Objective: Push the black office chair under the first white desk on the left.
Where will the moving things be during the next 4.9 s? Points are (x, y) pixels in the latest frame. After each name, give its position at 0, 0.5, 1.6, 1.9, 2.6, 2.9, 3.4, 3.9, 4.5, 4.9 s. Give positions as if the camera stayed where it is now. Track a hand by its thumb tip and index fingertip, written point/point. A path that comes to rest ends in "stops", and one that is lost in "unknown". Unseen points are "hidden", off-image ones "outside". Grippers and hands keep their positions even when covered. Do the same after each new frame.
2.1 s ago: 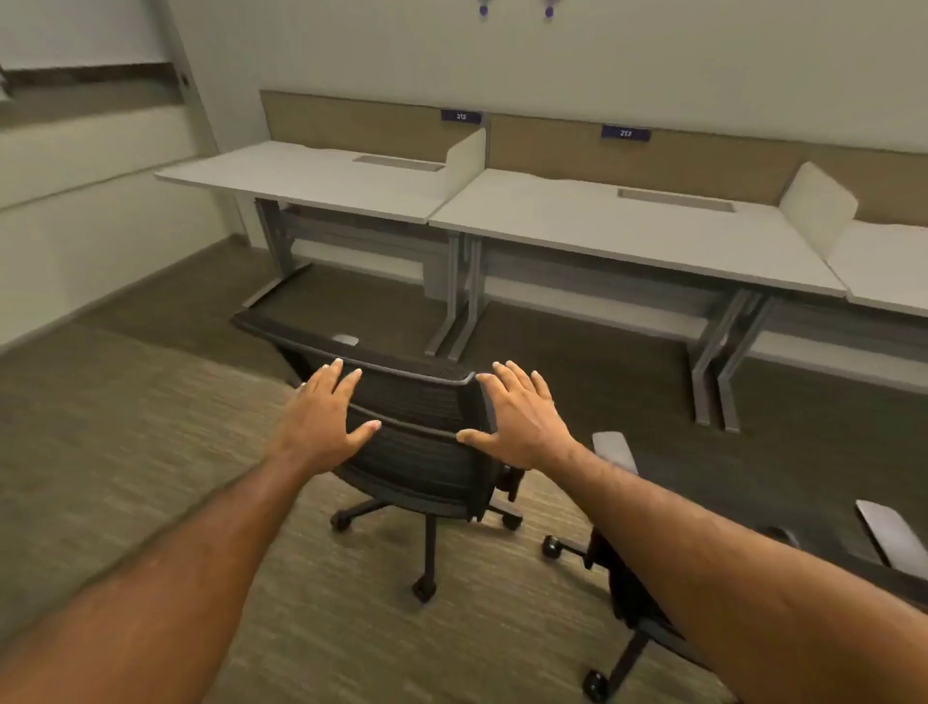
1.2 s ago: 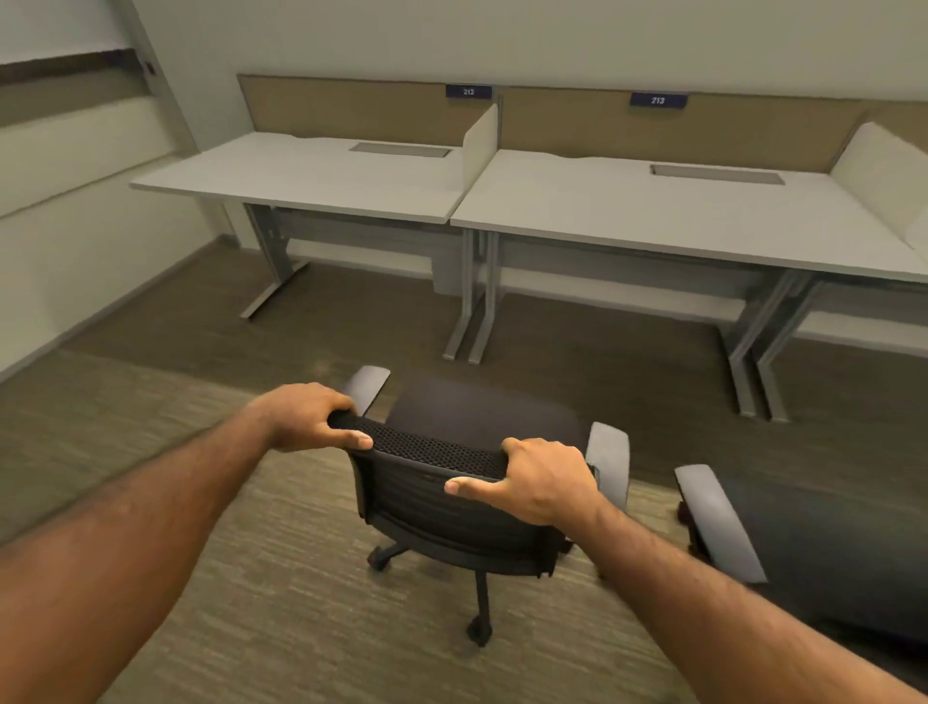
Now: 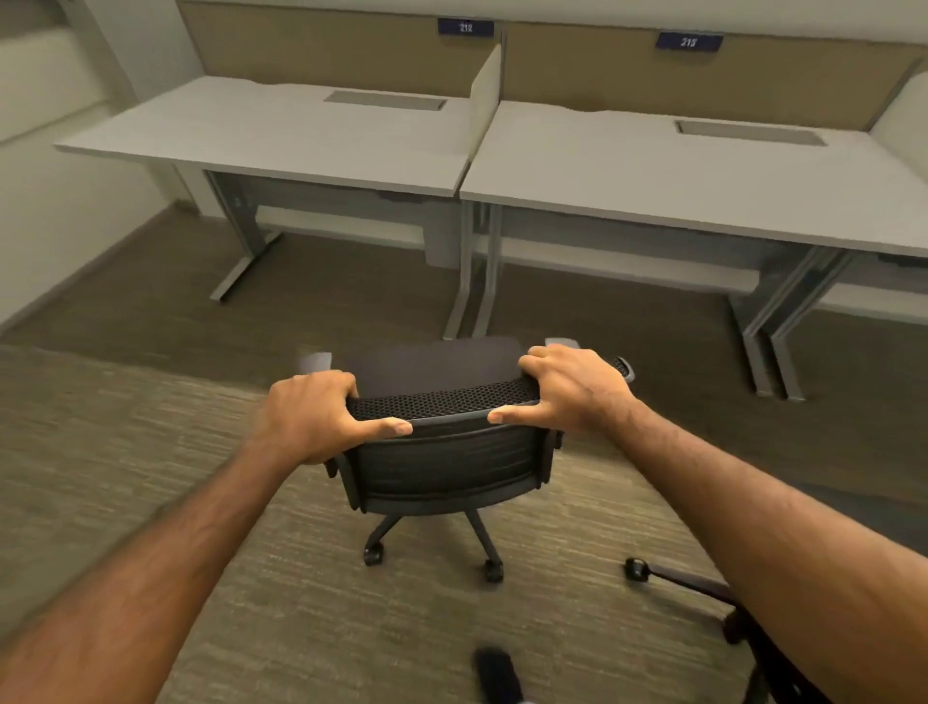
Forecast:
black mesh-back office chair: (442, 435) (396, 327) (205, 223) (189, 197) (138, 174) (104, 168) (79, 164) stops
left hand: (406, 421)/(347, 409) (366, 306)/(337, 318) (161, 180)/(165, 206) (137, 162)/(138, 188) (90, 137)/(92, 160) (61, 129)/(63, 151) (38, 125)/(42, 142) (39, 124)/(41, 140) (97, 111)/(117, 106) (165, 165)/(200, 148)
right hand: (488, 408)/(534, 382) (431, 301)/(466, 290) (212, 190)/(265, 197) (176, 168)/(229, 178) (116, 138)/(167, 149) (87, 119)/(138, 146) (59, 116)/(119, 150) (66, 118)/(123, 149) (134, 136)/(181, 126) (193, 188)/(254, 175)

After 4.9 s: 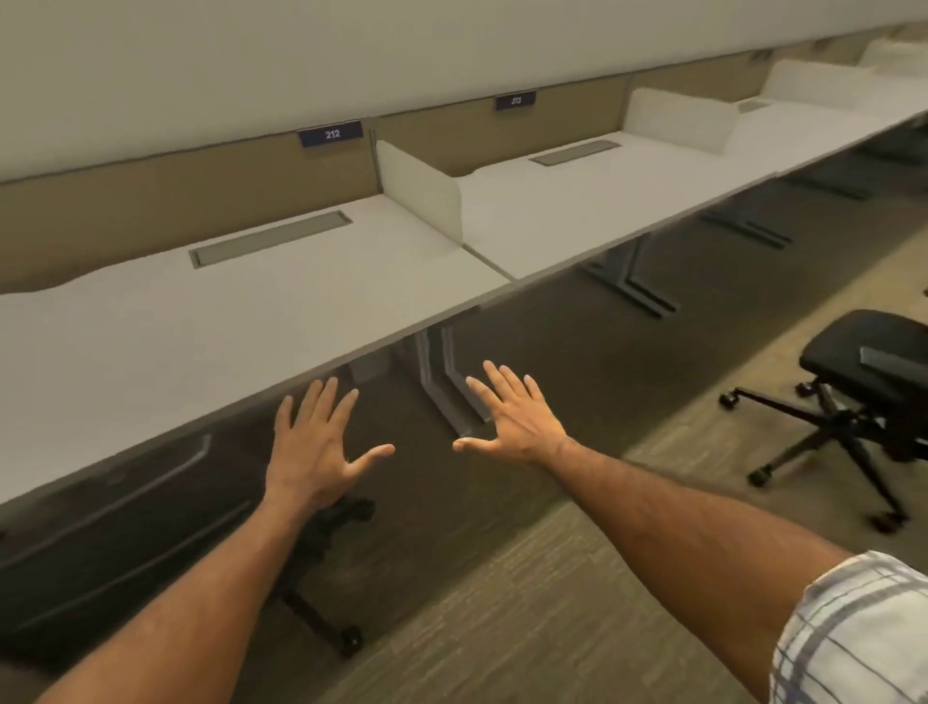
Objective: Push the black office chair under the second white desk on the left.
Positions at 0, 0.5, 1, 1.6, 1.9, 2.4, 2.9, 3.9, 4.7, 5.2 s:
black mesh-back office chair: (877, 370) (877, 370) (877, 370) (877, 370) (877, 370) (877, 370) outside outside outside outside
left hand: (388, 440)/(352, 389) (675, 461)/(624, 407) (872, 489)/(830, 442) outside outside outside outside outside outside outside
right hand: (454, 440)/(471, 373) (762, 495)/(785, 453) outside outside outside outside outside outside outside outside

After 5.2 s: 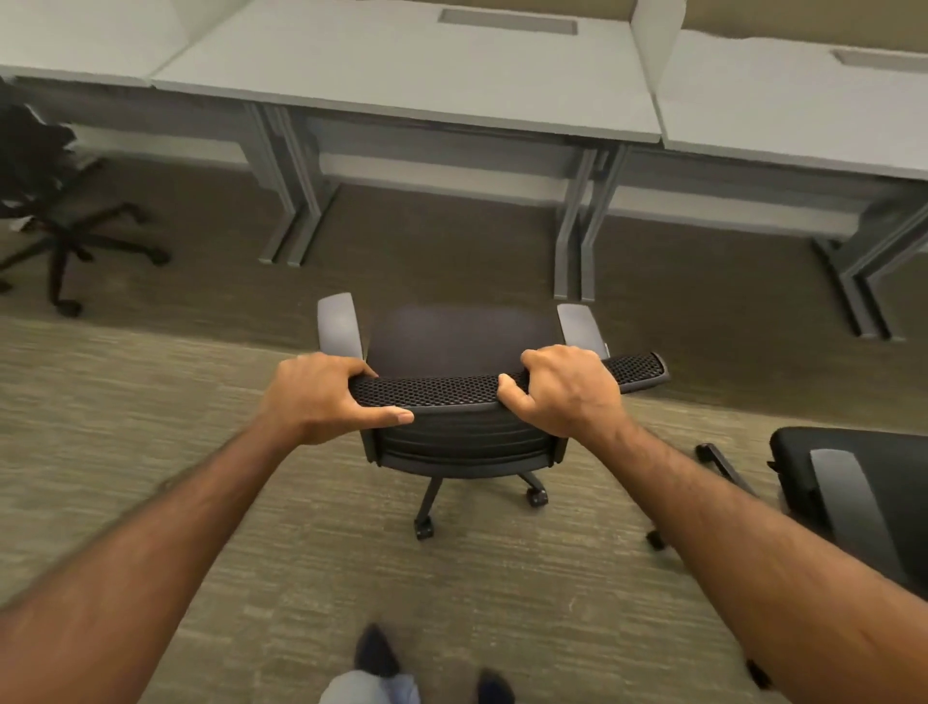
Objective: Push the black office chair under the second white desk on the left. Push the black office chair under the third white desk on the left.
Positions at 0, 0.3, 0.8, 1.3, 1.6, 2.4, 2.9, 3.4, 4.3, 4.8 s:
black mesh-back office chair: (461, 399) (432, 363) (382, 308) (352, 270) (340, 252) (322, 231) (321, 227) (387, 249) stops
left hand: (408, 414)/(375, 384) (342, 294)/(319, 319) (265, 195)/(262, 216) (218, 136)/(219, 154) (205, 101)/(206, 125) (174, 59)/(180, 83) (177, 62)/(184, 73) (285, 111)/(310, 88) (433, 419)/(481, 389) (602, 590)/(658, 573)
right hand: (500, 374)/(542, 388) (436, 301)/(474, 317) (346, 201)/(383, 224) (303, 137)/(350, 161) (278, 117)/(326, 136) (222, 74)/(276, 99) (235, 82)/(278, 78) (310, 131)/(362, 119) (447, 486)/(524, 515) outside

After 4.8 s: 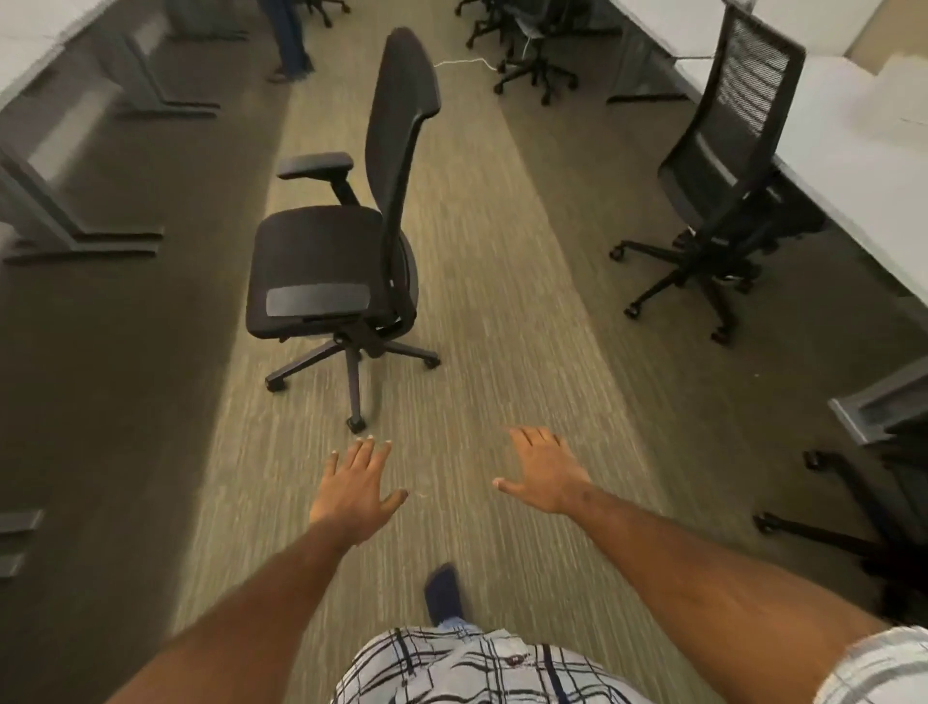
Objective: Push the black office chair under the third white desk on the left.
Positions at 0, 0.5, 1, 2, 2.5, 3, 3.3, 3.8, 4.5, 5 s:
black mesh-back office chair: (341, 261) (341, 261) (341, 261) (345, 262) (352, 243) (314, 235) (276, 239) (190, 244) (50, 231) outside
left hand: (406, 482)/(384, 436) (448, 326)/(426, 302) (416, 168)/(372, 191) (445, 68)/(413, 106) (425, 56)/(396, 105) (362, 68)/(324, 110) (309, 77)/(272, 121) (177, 93)/(139, 140) outside outside
right hand: (494, 478)/(510, 427) (524, 347)/(533, 318) (512, 184)/(504, 166) (407, 51)/(398, 68) (383, 40)/(383, 61) (329, 50)/(336, 70) (272, 68)/(284, 81) (150, 72)/(170, 92) outside/(20, 110) outside

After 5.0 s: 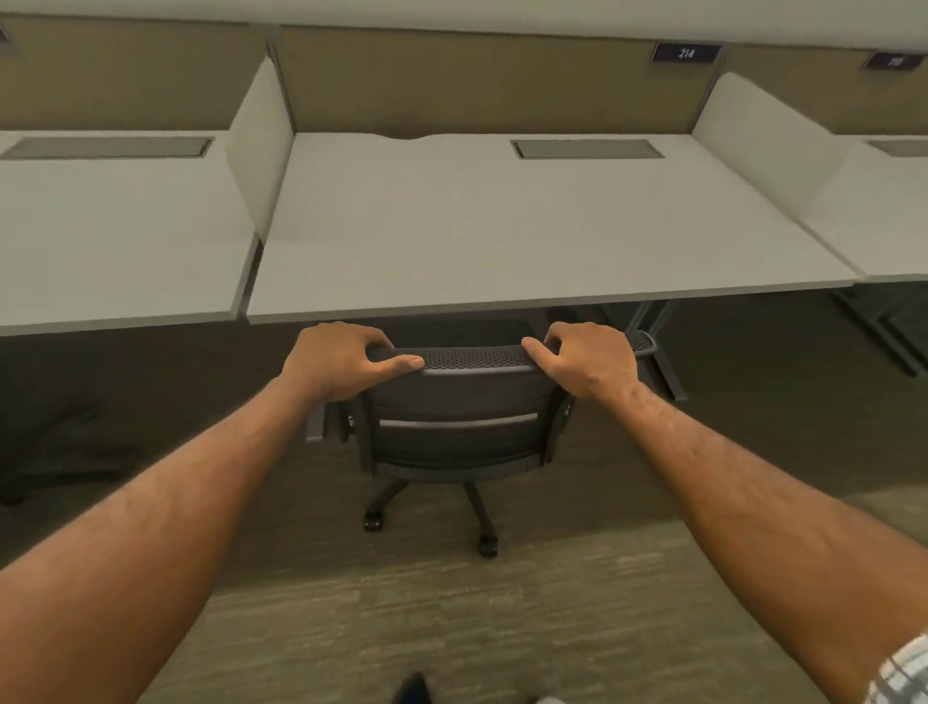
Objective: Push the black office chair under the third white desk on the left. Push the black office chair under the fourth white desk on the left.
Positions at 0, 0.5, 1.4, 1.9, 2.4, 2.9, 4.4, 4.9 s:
black mesh-back office chair: (457, 411) (475, 389) (444, 438) (444, 438) hidden hidden hidden hidden
left hand: (421, 355)/(395, 352) (447, 341)/(414, 346) (107, 502)/(21, 465) outside outside outside unknown
right hand: (523, 337)/(550, 356) (544, 318)/(563, 338) (172, 396)/(186, 328) outside outside outside outside unknown

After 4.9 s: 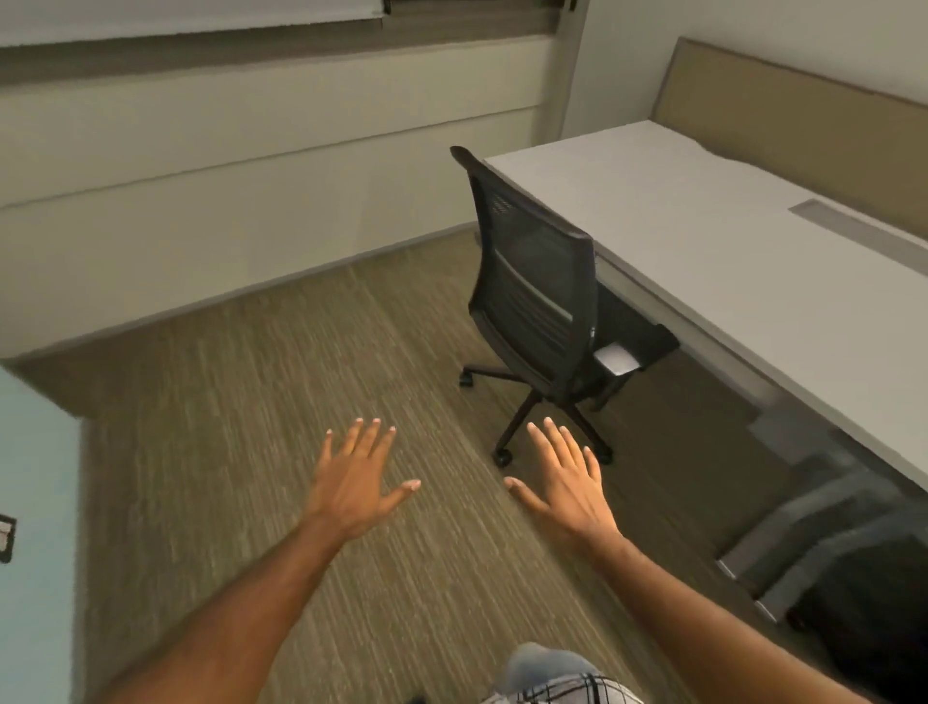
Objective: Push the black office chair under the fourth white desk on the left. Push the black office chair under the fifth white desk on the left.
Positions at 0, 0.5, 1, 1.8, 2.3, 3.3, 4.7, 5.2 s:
black mesh-back office chair: (551, 319) (551, 319) (533, 315) (528, 312) (527, 310) (600, 328) (625, 307) (625, 307)
left hand: (417, 469)/(390, 414) (457, 258)/(441, 227) (492, 188)/(494, 170) (474, 180)/(486, 186) (483, 184)/(500, 191) (593, 211)/(604, 214) (612, 254)/(630, 227) (549, 369)/(586, 357)
right hand: (506, 470)/(531, 417) (497, 242)/(526, 211) (512, 204)/(547, 213) (502, 203)/(537, 233) (514, 215)/(550, 249) (646, 247)/(684, 278) (670, 291)/(728, 283) (589, 459)/(661, 465)

